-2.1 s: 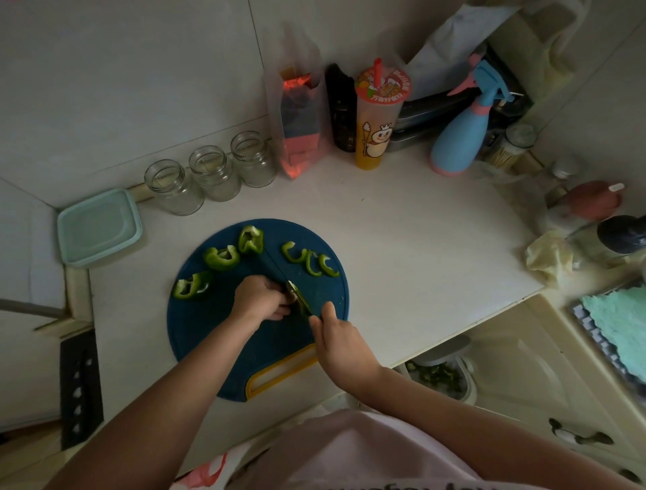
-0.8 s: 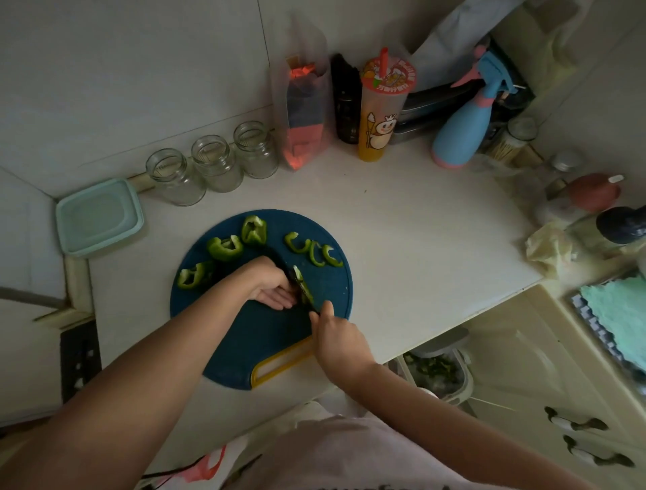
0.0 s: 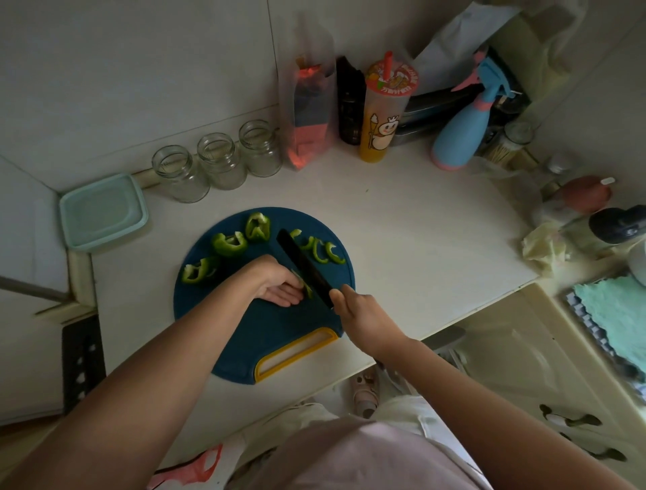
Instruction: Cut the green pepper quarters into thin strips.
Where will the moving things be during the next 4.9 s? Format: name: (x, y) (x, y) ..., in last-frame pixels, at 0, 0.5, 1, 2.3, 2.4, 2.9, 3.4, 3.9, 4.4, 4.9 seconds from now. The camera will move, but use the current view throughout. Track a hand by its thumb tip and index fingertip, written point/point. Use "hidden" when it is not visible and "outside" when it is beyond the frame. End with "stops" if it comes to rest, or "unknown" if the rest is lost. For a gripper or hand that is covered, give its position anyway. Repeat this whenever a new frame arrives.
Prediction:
black kitchen knife: (313, 275) (321, 280) (307, 286) (320, 296) (319, 295) (323, 296) (333, 294) (349, 294) (353, 309) (324, 310)
small green pepper piece: (304, 286) (305, 284) (300, 283) (298, 284) (298, 281) (307, 286) (306, 283) (304, 277) (309, 293) (305, 299)
left hand: (302, 289)/(301, 293) (303, 286)/(301, 293) (300, 283)/(303, 292) (302, 283)/(300, 293) (303, 284)/(301, 294) (305, 289)/(302, 295) (304, 287)/(300, 293) (301, 281)/(302, 276) (305, 289)/(296, 287) (306, 298)/(308, 298)
right hand: (331, 290)/(339, 309) (339, 299)/(344, 319) (322, 309)/(334, 321) (345, 319)/(352, 327) (341, 315)/(348, 321) (342, 311)/(351, 311) (363, 308)/(370, 313) (382, 310)/(395, 307) (385, 311)/(397, 303) (357, 308)/(350, 289)

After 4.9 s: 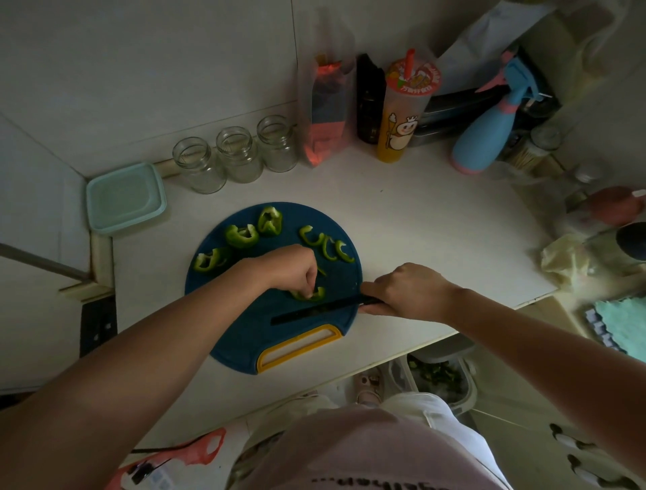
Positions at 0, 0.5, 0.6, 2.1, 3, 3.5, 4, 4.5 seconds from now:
black kitchen knife: (328, 307) (321, 302) (320, 302) (337, 299) (345, 299) (327, 267) (323, 239) (339, 240)
small green pepper piece: (311, 295) (312, 296) (312, 297) (318, 297) (303, 257) hidden hidden hidden
left hand: (312, 294)/(314, 295) (310, 293)/(314, 297) (311, 293)/(314, 297) (313, 293)/(316, 297) (303, 266)/(303, 259) (217, 236)/(223, 223) (255, 241)/(248, 200) (281, 240)/(273, 206)
right hand: (361, 308)/(357, 288) (350, 299)/(355, 288) (350, 299)/(357, 290) (363, 296)/(371, 294) (372, 299)/(386, 302) (351, 273)/(362, 283) (346, 258)/(353, 274) (352, 264)/(363, 288)

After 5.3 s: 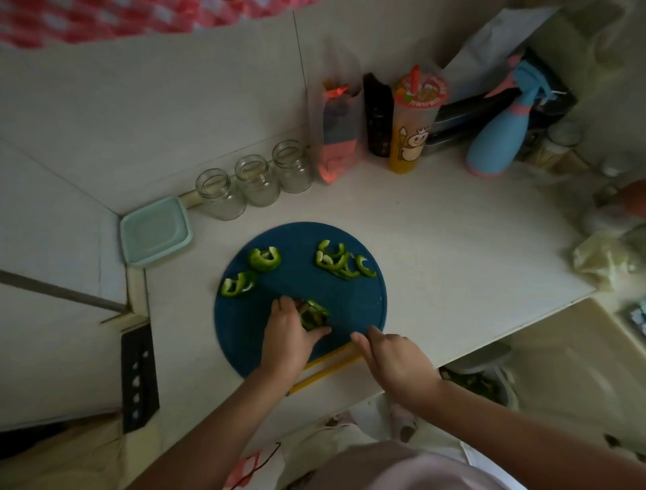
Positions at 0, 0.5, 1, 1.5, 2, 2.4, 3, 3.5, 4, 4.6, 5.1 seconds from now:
black kitchen knife: (331, 323) (329, 320) (329, 318) (309, 299) (325, 312) (328, 327) (322, 322) (312, 313) (304, 307) (301, 307) (322, 323)
green pepper quarter: (312, 314) (312, 314) (312, 315) (315, 323) (316, 321) (317, 322) (315, 321) (315, 320) (315, 320) (313, 319) (322, 323)
left hand: (333, 327)/(300, 307) (333, 327)/(301, 293) (330, 327)/(305, 307) (333, 334)/(311, 311) (334, 336)/(304, 313) (335, 334)/(299, 309) (336, 329)/(299, 305) (337, 330)/(302, 316) (336, 328)/(302, 313) (335, 324)/(302, 313) (318, 326)/(304, 321)
right hand: (357, 341)/(368, 346) (346, 338)/(361, 347) (342, 326)/(355, 348) (330, 311)/(344, 342) (351, 331)/(369, 357) (353, 353)/(362, 349) (342, 336)/(359, 344) (340, 325)/(355, 344) (332, 314)/(352, 342) (325, 313)/(348, 341) (348, 332)/(365, 338)

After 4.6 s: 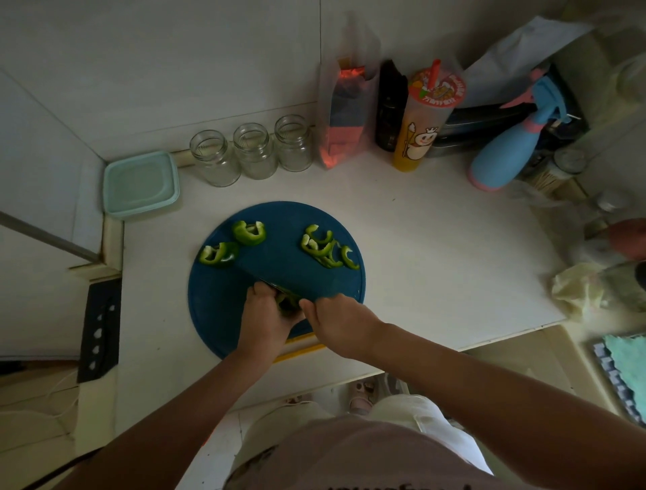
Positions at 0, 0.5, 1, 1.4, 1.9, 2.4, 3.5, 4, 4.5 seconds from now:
black kitchen knife: (277, 287) (295, 307) (286, 294) (287, 290) (274, 281) (301, 256) (352, 260) (363, 274) (291, 309)
left hand: (309, 310)/(277, 294) (292, 309)/(278, 301) (291, 305)/(281, 300) (292, 301)/(279, 298) (289, 305)/(280, 302) (283, 298)/(275, 289) (314, 277)/(310, 239) (278, 279)/(257, 268) (278, 307)/(273, 299)
right hand: (300, 297)/(318, 328) (319, 319)/(336, 327) (310, 300)/(322, 318) (311, 297)/(330, 326) (294, 294)/(308, 322) (319, 281)/(339, 283) (377, 272)/(377, 258) (367, 286)/(390, 288) (315, 329)/(334, 324)

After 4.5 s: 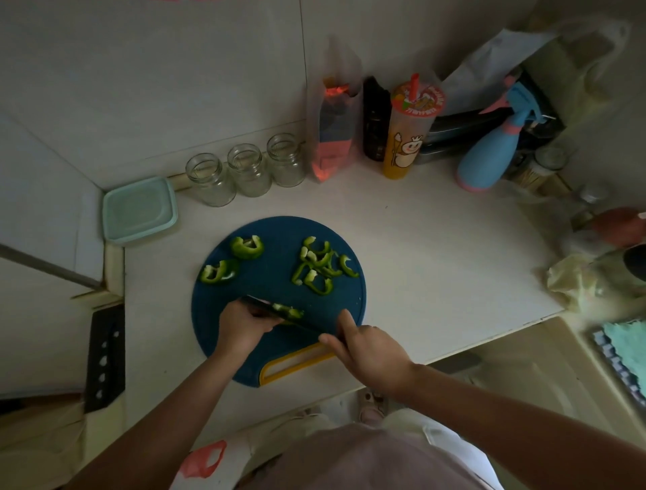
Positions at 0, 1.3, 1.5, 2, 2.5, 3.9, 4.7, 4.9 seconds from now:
black kitchen knife: (295, 320) (297, 327) (296, 329) (308, 311) (297, 276) (293, 311) stops
left hand: (282, 319)/(276, 312) (280, 319)/(277, 308) (276, 321)/(281, 312) (272, 305)/(271, 294) (292, 323)/(283, 306) (286, 316)/(278, 304) stops
right hand: (319, 338)/(339, 332) (318, 348)/(336, 338) (316, 350)/(334, 341) (321, 338)/(342, 339) (294, 312)/(312, 291) (318, 327)/(330, 327) (318, 332)/(327, 330) (318, 331)/(327, 331)

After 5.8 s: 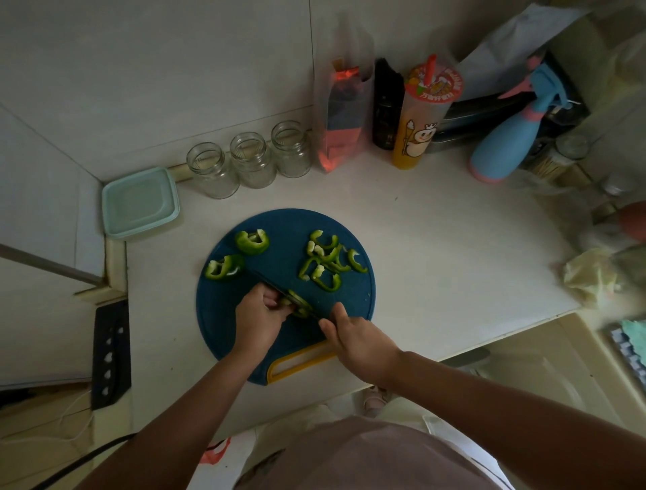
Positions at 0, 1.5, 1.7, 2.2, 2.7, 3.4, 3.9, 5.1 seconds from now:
black kitchen knife: (293, 300) (291, 315) (291, 316) (287, 315) (289, 310) (293, 313) (289, 309) (283, 303)
left hand: (292, 307)/(281, 302) (284, 317)/(283, 315) (284, 319)/(283, 315) (283, 311)/(285, 312) (279, 311)/(283, 312) (283, 311)/(284, 309) (285, 314)/(286, 311) (283, 308)/(284, 307)
right hand: (318, 319)/(329, 327) (317, 340)/(330, 338) (316, 342)/(329, 338) (312, 343)/(325, 338) (314, 338)/(328, 339) (315, 338)/(328, 342) (311, 335)/(324, 341) (302, 321)/(315, 329)

